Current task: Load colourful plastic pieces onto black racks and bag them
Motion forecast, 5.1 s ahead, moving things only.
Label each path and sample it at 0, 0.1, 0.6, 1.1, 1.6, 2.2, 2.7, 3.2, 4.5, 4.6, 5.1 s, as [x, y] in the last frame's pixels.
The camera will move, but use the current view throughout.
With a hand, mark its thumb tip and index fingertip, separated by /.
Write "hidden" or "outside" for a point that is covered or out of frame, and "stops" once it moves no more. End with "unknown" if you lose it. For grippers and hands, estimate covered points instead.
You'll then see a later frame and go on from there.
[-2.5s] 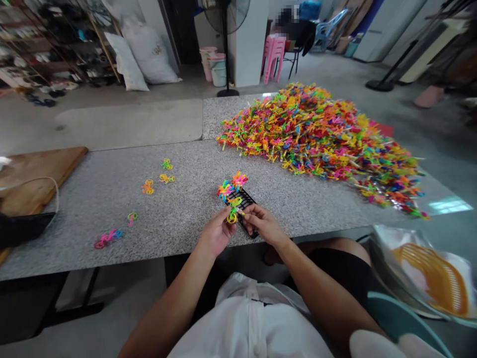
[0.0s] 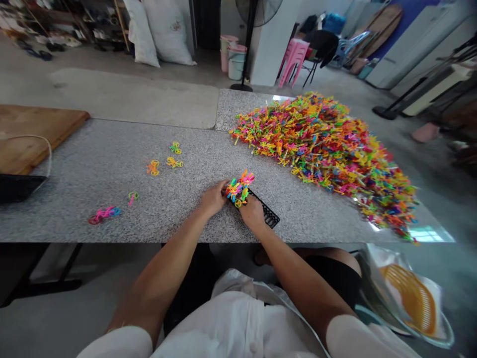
pink and yellow plastic piece: hidden hidden hidden hidden hidden hidden hidden hidden [275, 169] [276, 182] [274, 200]
right hand: [239, 202]/[237, 202] [239, 203]/[238, 203] [238, 203]/[238, 202] [243, 200]/[242, 201] [240, 200]/[238, 200] [240, 200]/[240, 206] [237, 201]/[236, 202] [240, 202]/[239, 203] [277, 166]/[278, 173] [276, 178]/[281, 184] [279, 187]/[272, 184]

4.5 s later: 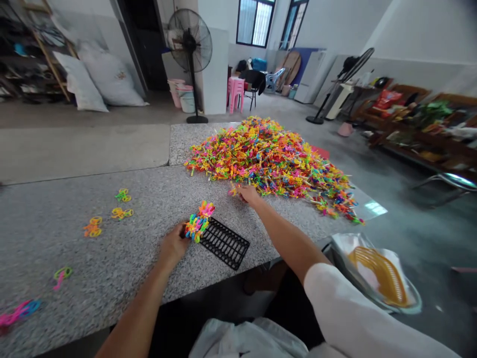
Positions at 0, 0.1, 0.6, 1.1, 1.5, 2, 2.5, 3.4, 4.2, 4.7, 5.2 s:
pink and yellow plastic piece: [235, 191] [238, 203] [241, 223] [241, 229] [229, 204] [219, 211] [217, 212] [217, 212] [212, 215] [210, 213] hidden
blue and yellow plastic piece: hidden hidden hidden hidden hidden hidden hidden hidden hidden [251, 181] [236, 210]
right hand: [235, 188]/[238, 194] [238, 200]/[243, 204] [241, 208]/[236, 206] [246, 221]/[239, 219] [227, 217]/[228, 219] [217, 219]/[218, 221] [215, 220]/[216, 221] [216, 220]/[217, 222] [218, 221]/[217, 222] [247, 186]/[249, 190] [234, 219]/[238, 219]

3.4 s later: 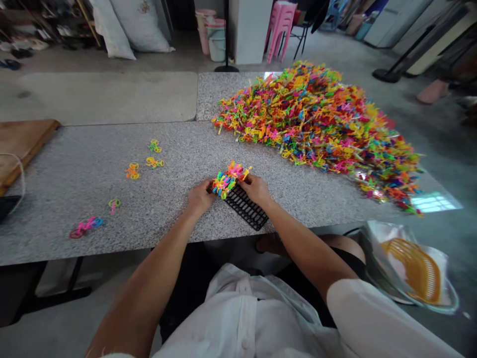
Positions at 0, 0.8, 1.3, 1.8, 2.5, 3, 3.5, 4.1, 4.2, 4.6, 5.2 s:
blue and yellow plastic piece: hidden hidden [283, 146] [262, 175] [233, 192] [230, 191] [228, 190] [224, 192] [224, 192] [224, 192] hidden
red, pink and blue plastic piece: hidden hidden hidden hidden hidden hidden hidden hidden [281, 144] [275, 178] [277, 178]
right hand: [240, 182]/[240, 184] [242, 184]/[240, 184] [278, 151]/[279, 156] [259, 184]/[263, 185] [231, 199]/[234, 195] [231, 198]/[234, 196] [229, 200]/[232, 197] [278, 153]/[278, 152] [277, 155]/[275, 156] [284, 179]/[277, 181] [282, 184]/[283, 186]

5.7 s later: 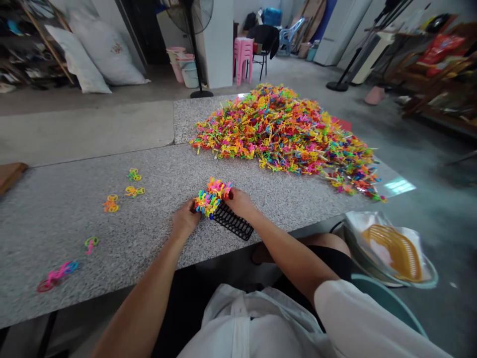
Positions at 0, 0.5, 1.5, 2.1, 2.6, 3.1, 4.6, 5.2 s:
orange and yellow plastic piece: hidden hidden [250, 150] [246, 180] [246, 188] [239, 182] [219, 208] [215, 208]
right hand: [225, 198]/[225, 198] [223, 200]/[226, 197] [248, 156]/[257, 150] [251, 181]/[253, 190] [243, 191]/[251, 192] [237, 188]/[245, 193] [219, 216]/[222, 213] [248, 185]/[250, 185]

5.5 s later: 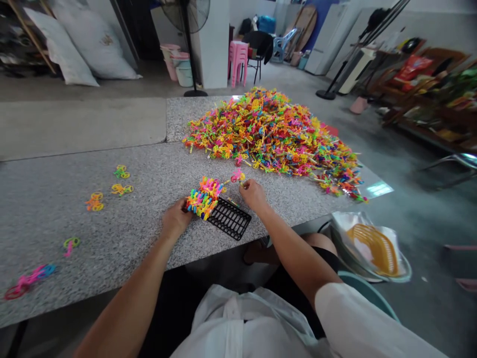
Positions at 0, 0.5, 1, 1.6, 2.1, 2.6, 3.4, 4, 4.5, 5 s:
pink and lime plastic piece: [238, 177] [229, 195] [220, 191] [219, 193] [215, 191] hidden hidden hidden hidden hidden
pink and orange plastic piece: [222, 186] hidden hidden hidden [222, 189] [229, 179] [216, 207] [209, 209] stops
right hand: [241, 187]/[242, 187] [223, 204]/[220, 205] [221, 199]/[221, 201] [222, 202]/[220, 202] [229, 194]/[225, 194] [235, 188]/[236, 189] [212, 214]/[212, 214] [207, 217]/[211, 215] [209, 218]/[209, 219] [248, 164]/[248, 166]

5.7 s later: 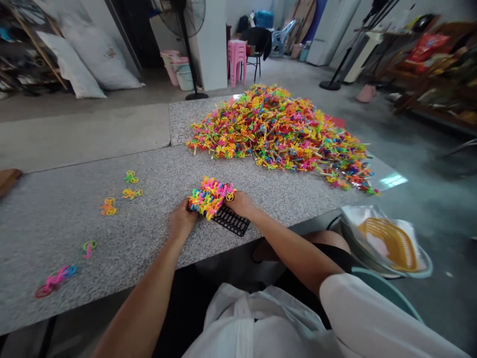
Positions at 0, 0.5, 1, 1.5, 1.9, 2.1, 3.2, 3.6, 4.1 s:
orange and blue plastic piece: hidden hidden hidden [247, 158] [251, 182] [248, 183] [225, 213] [225, 214] [218, 213]
right hand: [225, 201]/[226, 205] [225, 202]/[224, 200] [247, 163]/[248, 161] [246, 166]/[248, 168] [259, 190]/[258, 190] [259, 190]/[258, 190] [226, 221]/[227, 218] [223, 221]/[225, 220] [237, 208]/[237, 215]

